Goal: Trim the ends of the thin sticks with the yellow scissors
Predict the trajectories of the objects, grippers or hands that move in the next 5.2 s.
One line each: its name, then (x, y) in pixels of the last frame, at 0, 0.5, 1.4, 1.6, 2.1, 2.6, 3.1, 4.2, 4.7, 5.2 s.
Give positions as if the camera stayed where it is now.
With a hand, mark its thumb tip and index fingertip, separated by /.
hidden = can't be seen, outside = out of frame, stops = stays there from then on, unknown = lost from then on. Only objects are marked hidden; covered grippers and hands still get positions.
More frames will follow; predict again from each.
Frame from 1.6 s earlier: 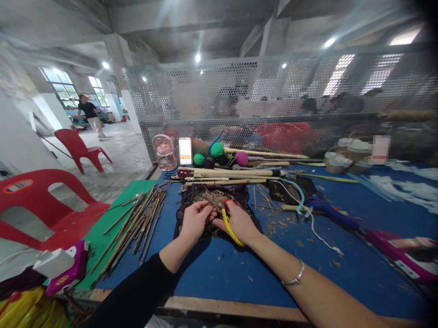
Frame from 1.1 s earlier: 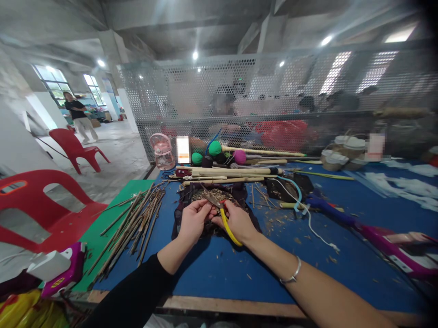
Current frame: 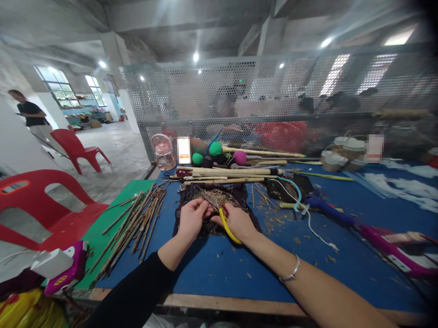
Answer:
yellow-handled scissors: (222, 215) (232, 200) (234, 203) (234, 203) (233, 203) (232, 203) (231, 204) stops
left hand: (210, 201)/(210, 204) (205, 201)/(202, 197) (167, 218)/(168, 213) (155, 213)/(153, 206) (151, 229)/(152, 226) (160, 227)/(160, 221) (159, 234)/(156, 230) (156, 224)/(156, 216) (164, 226)/(164, 225) (164, 212)/(165, 217)
right hand: (212, 217)/(224, 215) (224, 202)/(232, 204) (224, 203)/(232, 209) (224, 203)/(232, 209) (223, 204)/(231, 210) (223, 205)/(229, 210) (222, 206)/(230, 211) (220, 209)/(229, 212) stops

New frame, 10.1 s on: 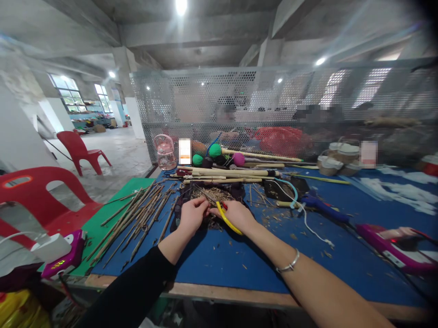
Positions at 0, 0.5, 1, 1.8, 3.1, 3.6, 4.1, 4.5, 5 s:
yellow-handled scissors: (220, 209) (219, 208) (221, 210) (220, 211) (226, 202) (227, 200) (227, 200) (228, 201) (225, 207)
thin brown stick: hidden hidden hidden hidden (162, 235) (162, 231) (165, 219) (207, 205) (220, 224)
left hand: (211, 202)/(212, 204) (211, 202)/(211, 202) (210, 200)/(209, 206) (208, 202)/(208, 209) (166, 215)/(165, 217) (167, 221)/(165, 213) (171, 211)/(173, 205) (211, 190)/(212, 193) (220, 201)/(216, 205)
right hand: (211, 211)/(223, 214) (210, 215)/(222, 208) (211, 211)/(224, 214) (211, 215)/(224, 215) (218, 204)/(229, 208) (219, 203)/(229, 208) (219, 203)/(229, 208) (219, 203)/(228, 206) (216, 214)/(225, 205)

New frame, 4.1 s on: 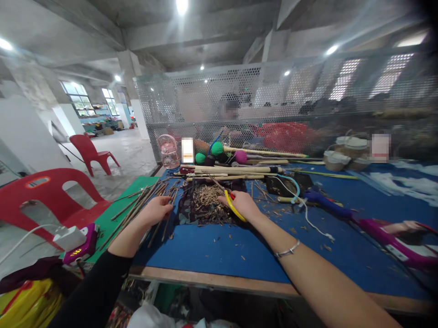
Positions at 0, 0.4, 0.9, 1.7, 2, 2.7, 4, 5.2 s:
yellow-handled scissors: (228, 196) (229, 197) (226, 203) (225, 204) stops
thin brown stick: (169, 214) (208, 201) (220, 218) (214, 217) (214, 216) (219, 217) (215, 213) (216, 214)
left hand: (174, 207)/(177, 201) (212, 186)/(213, 189) (220, 196)/(217, 200) (215, 195)/(213, 199) (216, 195)/(214, 201) (219, 197)/(217, 201) (217, 201)/(218, 205) (217, 197)/(216, 203)
right hand: (220, 199)/(230, 204) (220, 199)/(229, 202) (217, 209)/(226, 201) (215, 206)/(225, 207) stops

